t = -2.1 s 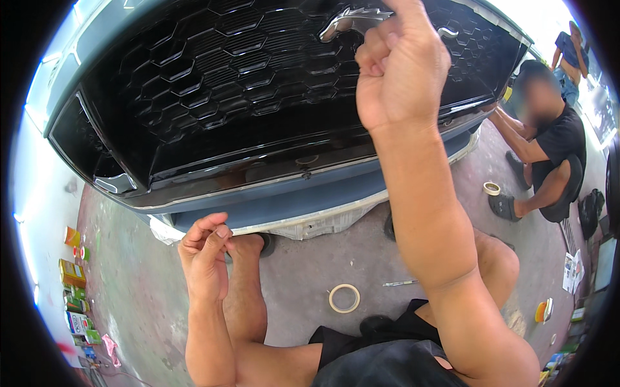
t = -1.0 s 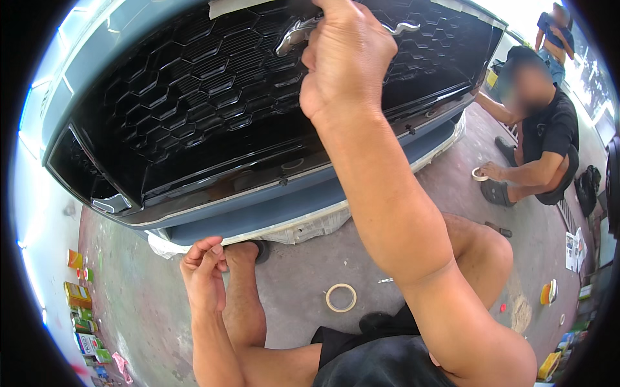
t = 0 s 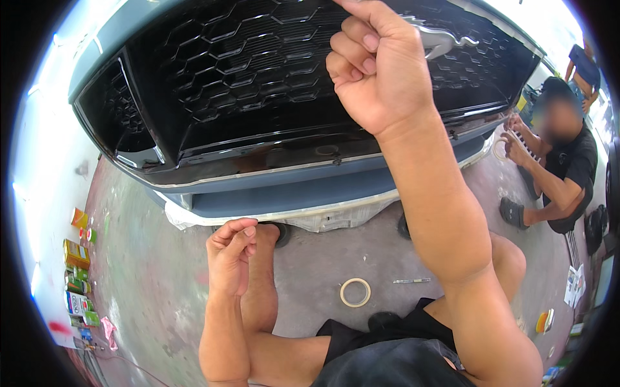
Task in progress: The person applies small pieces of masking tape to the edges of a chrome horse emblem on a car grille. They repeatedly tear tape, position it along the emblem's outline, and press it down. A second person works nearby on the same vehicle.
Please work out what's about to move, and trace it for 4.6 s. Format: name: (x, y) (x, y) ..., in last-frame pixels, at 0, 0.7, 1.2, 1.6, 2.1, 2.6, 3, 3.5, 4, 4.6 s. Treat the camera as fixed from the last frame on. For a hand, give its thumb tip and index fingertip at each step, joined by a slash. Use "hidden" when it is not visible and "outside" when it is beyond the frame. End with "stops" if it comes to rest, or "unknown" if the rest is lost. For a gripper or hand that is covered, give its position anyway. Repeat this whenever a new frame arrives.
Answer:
left hand: (252, 230)/(255, 222) (297, 276)/(299, 268) (294, 276)/(295, 268) (293, 276)/(294, 268) (293, 284)/(295, 270) (328, 24)/(317, 16) outside outside outside/(335, 1) (331, 3)/(337, 2)
right hand: (354, 4)/(343, 3) (368, 108)/(394, 81) (329, 96)/(386, 73) (305, 114)/(357, 69) (405, 159)/(433, 144) (439, 25)/(422, 22) (421, 8)/outside (425, 5)/outside (422, 0)/(416, 3) outside

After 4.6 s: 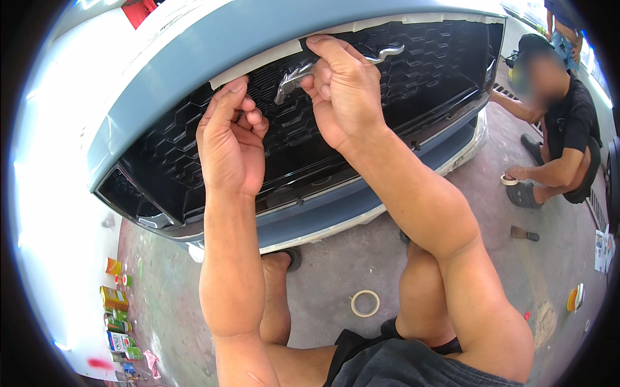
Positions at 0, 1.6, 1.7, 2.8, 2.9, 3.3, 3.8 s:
left hand: (237, 87)/(244, 79) (227, 100)/(237, 88) (228, 102)/(238, 90) (246, 113)/(252, 97) (267, 95)/(271, 80) (284, 56)/(292, 63) (300, 47)/(297, 52)
right hand: (312, 38)/(310, 40) (311, 42)/(309, 48) (311, 41)/(309, 47) (330, 47)/(311, 48) (330, 48)/(309, 47) (325, 47)/(306, 49) (334, 50)/(313, 49)

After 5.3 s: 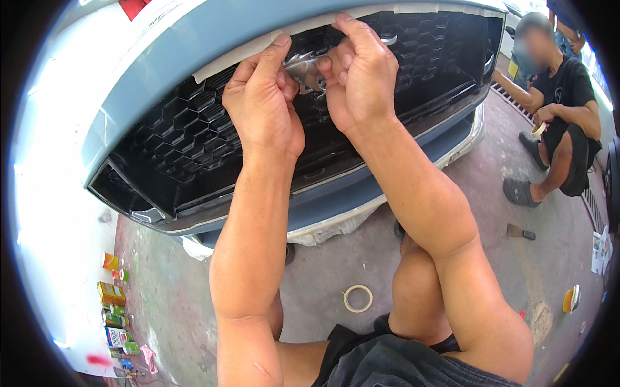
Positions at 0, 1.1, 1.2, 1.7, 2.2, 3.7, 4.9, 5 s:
left hand: (284, 41)/(280, 53) (256, 288)/(257, 285) (255, 286)/(255, 284) (258, 291)/(249, 286) (269, 297)/(250, 291) (269, 297)/(253, 291) (231, 297)/(224, 289) (217, 299)/(212, 291)
right hand: (342, 17)/(333, 24) (375, 29)/(354, 13) (385, 26)/(366, 11) (409, 58)/(393, 39) (328, 73)/(293, 41) (235, 79)/(223, 64) (371, 298)/(376, 288) (392, 282)/(396, 272)

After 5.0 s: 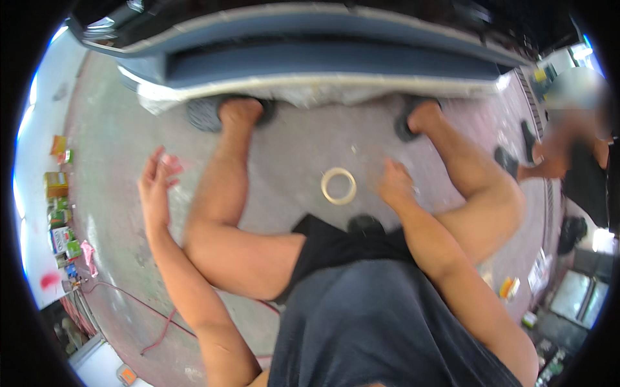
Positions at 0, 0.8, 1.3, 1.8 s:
roll of masking tape: (338, 186) (337, 183) (304, 144) (310, 148)
slim silver utility knife: (416, 190) (329, 195) (290, 177) (347, 223)
left hand: (167, 157)/(162, 148) (222, 300)/(218, 305) (218, 313)/(217, 323) (218, 324)/(220, 334)
right hand: (374, 181)/(381, 171) (337, 191)/(341, 183) (311, 162)/(315, 153) (364, 234)/(370, 229)

